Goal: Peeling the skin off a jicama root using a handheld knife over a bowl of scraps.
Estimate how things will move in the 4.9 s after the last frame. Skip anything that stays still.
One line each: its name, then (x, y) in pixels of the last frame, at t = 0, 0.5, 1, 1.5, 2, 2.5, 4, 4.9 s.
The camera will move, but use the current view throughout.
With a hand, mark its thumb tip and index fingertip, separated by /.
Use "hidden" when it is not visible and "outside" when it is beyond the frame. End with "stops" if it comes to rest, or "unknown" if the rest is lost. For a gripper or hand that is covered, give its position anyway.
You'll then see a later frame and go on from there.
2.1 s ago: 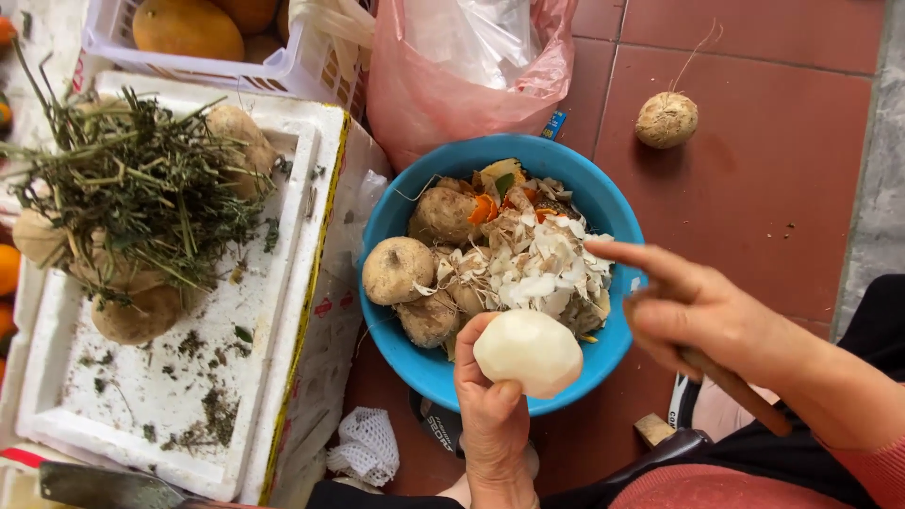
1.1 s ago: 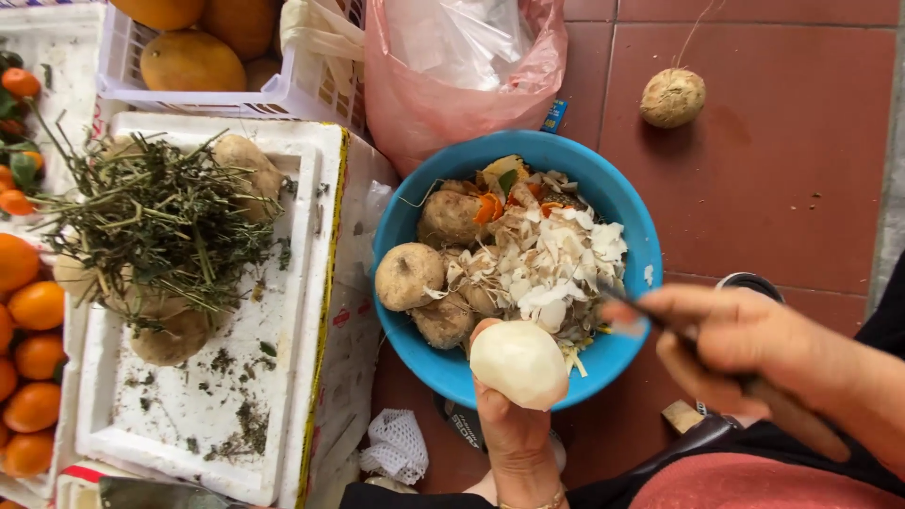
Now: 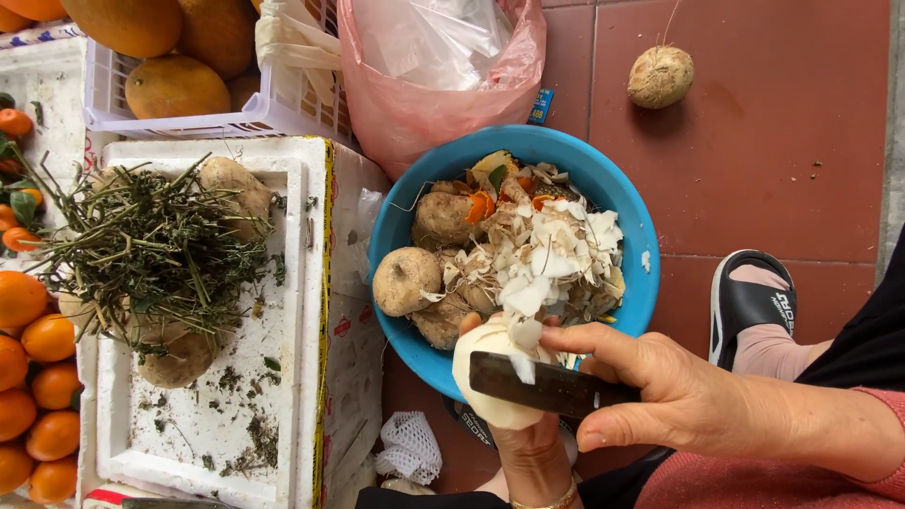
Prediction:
peeled white jicama: (505, 370) (505, 334) (502, 344) (507, 344) (491, 353) (497, 341) (510, 358) (510, 350)
dark-bladed knife with wooden handle: (601, 396) (595, 367) (588, 343) (602, 341) (640, 284) (596, 365) (589, 345) (628, 354)
left hand: (496, 374)/(501, 298) (483, 378)/(496, 298) (500, 381)/(498, 306) (506, 385)/(490, 304) (462, 396)/(489, 311) (490, 390)/(476, 310) (497, 407)/(481, 312) (498, 408)/(474, 318)
right hand: (585, 433)/(541, 339) (573, 407)/(541, 306) (571, 377)/(543, 310) (570, 339)/(545, 317) (583, 243)/(616, 281) (574, 403)/(520, 306) (569, 372)/(523, 317) (580, 327)/(534, 287)

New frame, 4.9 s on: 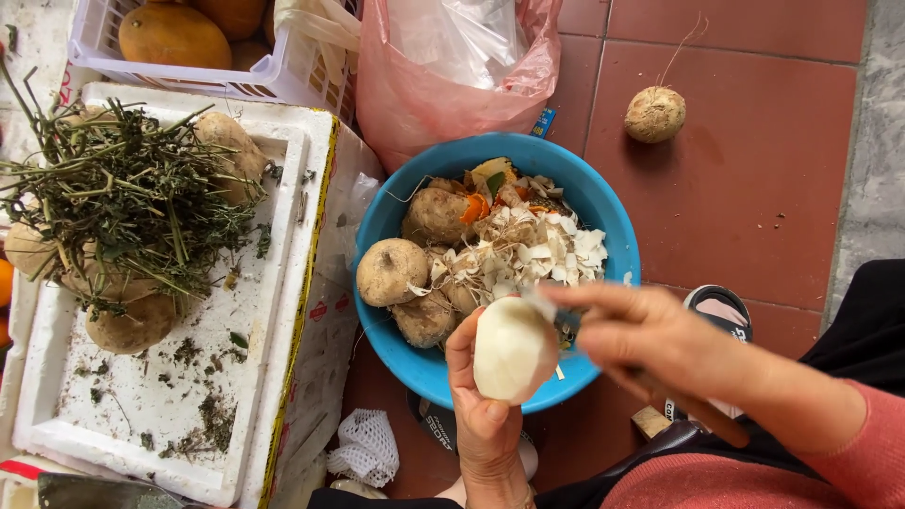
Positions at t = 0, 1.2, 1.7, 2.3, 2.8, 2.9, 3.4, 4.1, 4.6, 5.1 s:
peeled white jicama: (515, 349) (516, 356) (496, 328) (488, 328) (481, 327) (478, 325) (485, 330) stops
dark-bladed knife with wooden handle: (629, 365) (627, 373) (605, 387) (592, 371) (593, 371) (588, 375) (604, 336) (584, 361) (583, 366) (603, 348)
left hand: (501, 405)/(478, 314) (485, 386)/(476, 301) (461, 369)/(490, 300) (476, 374)/(447, 322) (470, 368)/(441, 321) (469, 367)/(440, 319) (468, 366)/(447, 317) (458, 371)/(464, 311) (458, 373)/(459, 313) (452, 360)/(480, 299)
right hand: (586, 334)/(541, 291) (616, 388)/(564, 307) (583, 420)/(554, 313) (568, 405)/(548, 307) (574, 391)/(535, 298) (567, 404)/(535, 307) (570, 343)/(535, 267) (561, 366)/(513, 318) (558, 389)/(529, 299) (579, 363)/(536, 280)

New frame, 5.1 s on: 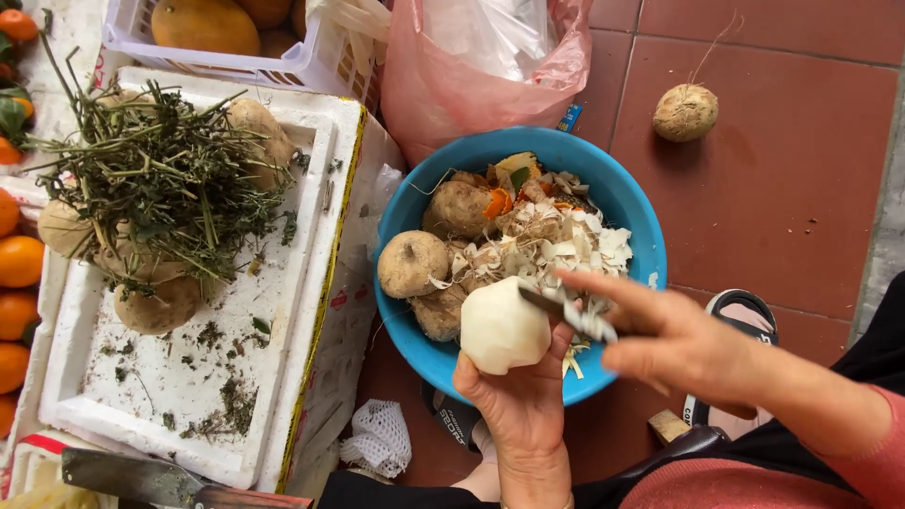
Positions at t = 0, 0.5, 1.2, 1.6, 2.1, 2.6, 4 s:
peeled white jicama: (505, 325) (519, 336) (525, 345) (493, 361) (493, 345) (487, 340) (499, 341)
dark-bladed knife with wooden handle: (625, 344) (622, 326) (670, 321) (671, 325) (620, 378) (614, 382) (629, 377)
left hand: (470, 351)/(498, 291) (477, 359)/(509, 293) (486, 348)/(524, 291) (462, 344)/(510, 326) (462, 369)/(485, 303) (511, 381)/(444, 317) (478, 380)/(486, 309)
right hand: (601, 357)/(557, 273) (589, 312)/(553, 247) (624, 282)/(588, 210) (622, 279)/(585, 232) (593, 390)/(554, 304) (586, 404)/(555, 307) (615, 396)/(562, 304)

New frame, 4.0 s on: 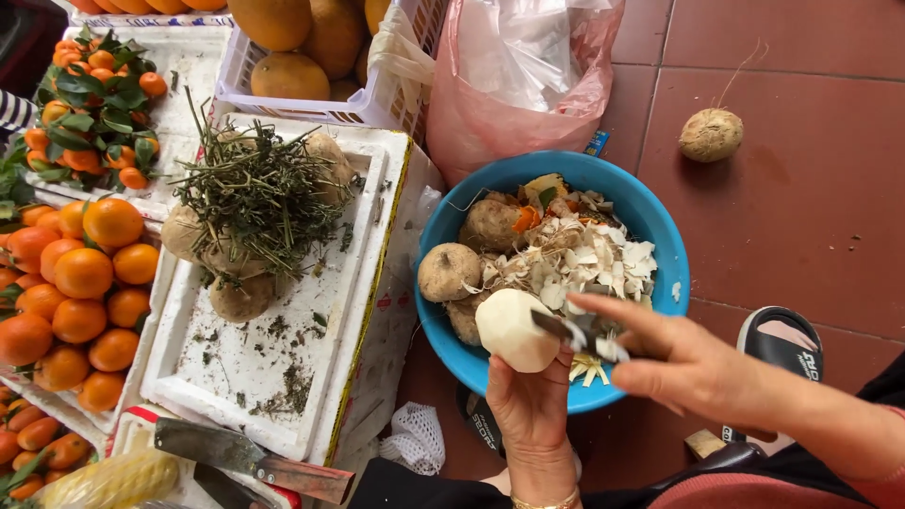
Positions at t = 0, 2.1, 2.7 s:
peeled white jicama: (518, 329) (484, 328) (495, 314)
dark-bladed knife with wooden handle: (625, 353) (623, 305) (613, 324)
left hand: (496, 359)/(508, 305) (468, 355)/(462, 306) (476, 330)/(462, 307)
right hand: (610, 366)/(569, 293) (602, 327)/(580, 230) (587, 336)/(541, 279)

